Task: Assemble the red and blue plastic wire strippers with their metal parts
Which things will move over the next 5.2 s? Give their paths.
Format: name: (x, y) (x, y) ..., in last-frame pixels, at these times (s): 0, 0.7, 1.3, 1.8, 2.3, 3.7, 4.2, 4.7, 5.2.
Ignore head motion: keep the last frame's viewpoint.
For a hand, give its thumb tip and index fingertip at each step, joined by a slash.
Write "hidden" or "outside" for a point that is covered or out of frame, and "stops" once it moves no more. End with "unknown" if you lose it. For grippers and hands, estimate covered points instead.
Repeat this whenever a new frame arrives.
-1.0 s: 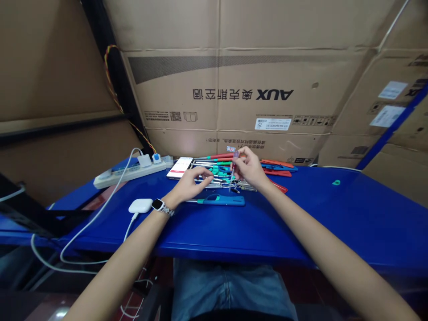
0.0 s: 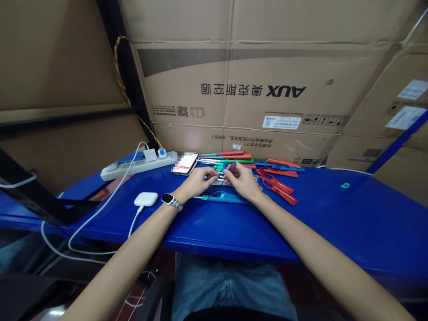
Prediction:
clear-handled screwdriver: (229, 172) (242, 164) (260, 164) (258, 170) (255, 172) (249, 175) stops
left hand: (218, 177)/(219, 180) (224, 181)/(221, 184) (245, 194)/(241, 182) (244, 200)/(241, 193) (245, 201)/(242, 194) (260, 163)/(253, 164) (255, 163)/(259, 161) (257, 163)/(255, 166) (256, 164)/(254, 167)
right hand: (223, 171)/(227, 173) (234, 159)/(237, 163) (253, 158)/(256, 165) (249, 167)/(253, 173) (244, 170)/(249, 175) (243, 174)/(244, 172) (248, 174)/(245, 173) (245, 177)/(243, 171) (242, 176)/(242, 171)

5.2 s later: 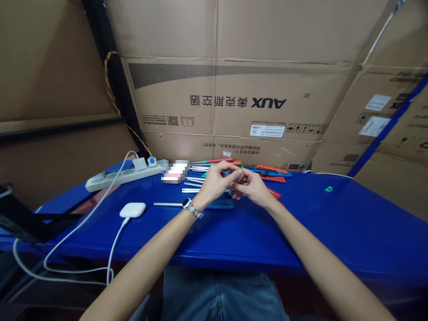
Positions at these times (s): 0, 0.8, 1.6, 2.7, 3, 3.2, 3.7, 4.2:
left hand: (242, 171)/(241, 174) (239, 171)/(243, 175) (241, 172)/(245, 171) (243, 173)/(243, 176) (230, 170)/(234, 167) (230, 200)/(227, 194) (233, 209)/(231, 203) (233, 208)/(231, 202)
right hand: (229, 184)/(230, 178) (233, 183)/(228, 176) (235, 182)/(228, 179) (232, 181)/(231, 176) (231, 182)/(235, 181) (230, 179)/(245, 181) (238, 171)/(231, 168) (234, 169)/(233, 171)

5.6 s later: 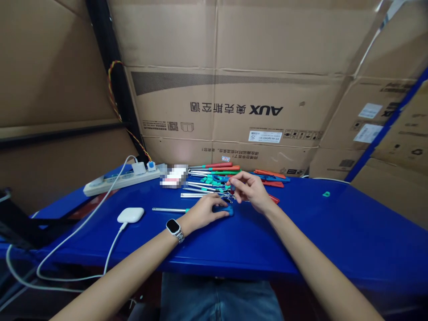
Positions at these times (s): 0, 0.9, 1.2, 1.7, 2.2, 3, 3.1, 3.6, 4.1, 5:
blue long-nozzle lighter: (219, 210) (219, 209) (217, 209) (216, 211) (228, 178) (222, 177) (221, 176) (222, 174) (226, 172) (229, 173)
clear-handled screwdriver: (233, 188) (235, 188) (246, 194) (258, 220) (250, 211) stops
left hand: (230, 213)/(229, 208) (230, 213)/(228, 208) (223, 217)/(224, 201) (210, 213)/(214, 202) (222, 188)/(224, 174) (209, 180)/(208, 178) (210, 179)/(209, 179) (209, 177)/(211, 176) (221, 185)/(226, 184) (214, 184)/(219, 182)
right hand: (230, 180)/(232, 183) (230, 181)/(238, 181) (237, 184)/(242, 192) (239, 200)/(241, 198) (237, 181)/(235, 176) (227, 180)/(225, 175) (228, 178)/(228, 176) (232, 175)/(232, 174) (235, 176)/(234, 175) (237, 178)/(234, 176)

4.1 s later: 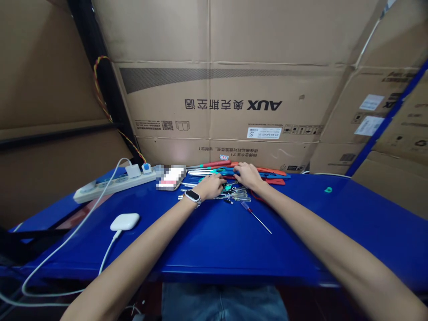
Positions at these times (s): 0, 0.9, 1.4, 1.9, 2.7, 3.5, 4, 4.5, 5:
red plastic handle shell: hidden hidden (258, 187) (259, 190) (249, 190) (220, 194) (210, 190) (216, 210) (217, 213)
red plastic handle shell: (275, 205) (275, 205) (275, 205) (274, 202) (270, 199) (228, 215) (221, 210) (232, 179) (217, 173)
left hand: (221, 186)/(226, 185) (214, 185)/(219, 183) (246, 182)/(249, 182) (251, 187)/(253, 185) (242, 193)/(242, 185) (214, 204)/(215, 188) (202, 194)/(201, 187) (209, 213)/(207, 207) (199, 189)/(202, 190)
right hand: (235, 175)/(234, 174) (238, 178)/(234, 176) (266, 184)/(265, 182) (264, 194)/(262, 189) (262, 202)/(264, 196) (217, 199)/(216, 189) (225, 217)/(222, 189) (236, 183)/(235, 170) (220, 176)/(219, 170)

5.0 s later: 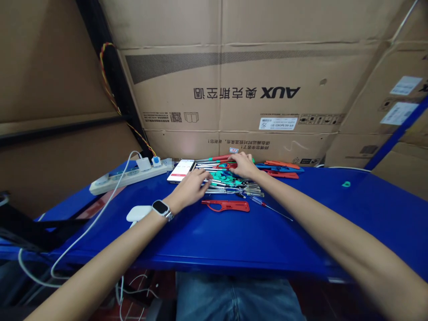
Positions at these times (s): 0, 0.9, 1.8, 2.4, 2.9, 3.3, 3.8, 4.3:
red plastic handle shell: (227, 166) (236, 173) stops
metal nozzle tube with inner mechanism: (217, 192) (227, 190) (216, 189) (213, 196) (183, 197) stops
left hand: (210, 182)/(213, 182) (223, 185)/(221, 187) (210, 190)/(210, 196) (207, 199)/(208, 203) (221, 205)/(224, 204) (223, 202)/(225, 204) (223, 204)/(226, 207) (219, 206)/(227, 212)
right hand: (230, 169)/(228, 163) (244, 189)/(245, 190) (230, 190)/(226, 185) (227, 202)/(223, 194) (226, 203)/(223, 195) (230, 198)/(222, 192) (228, 202)/(222, 193) (230, 202)/(222, 193)

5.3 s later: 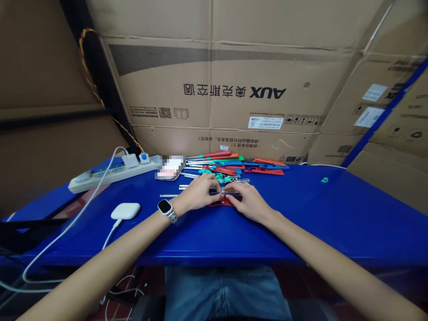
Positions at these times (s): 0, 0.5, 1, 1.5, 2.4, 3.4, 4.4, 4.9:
left hand: (223, 197)/(219, 194) (220, 206)/(221, 199) (221, 206)/(221, 199) (222, 205)/(221, 199) (218, 201)/(219, 198) (210, 198)/(211, 201) (205, 201)/(209, 203) (207, 201)/(209, 203)

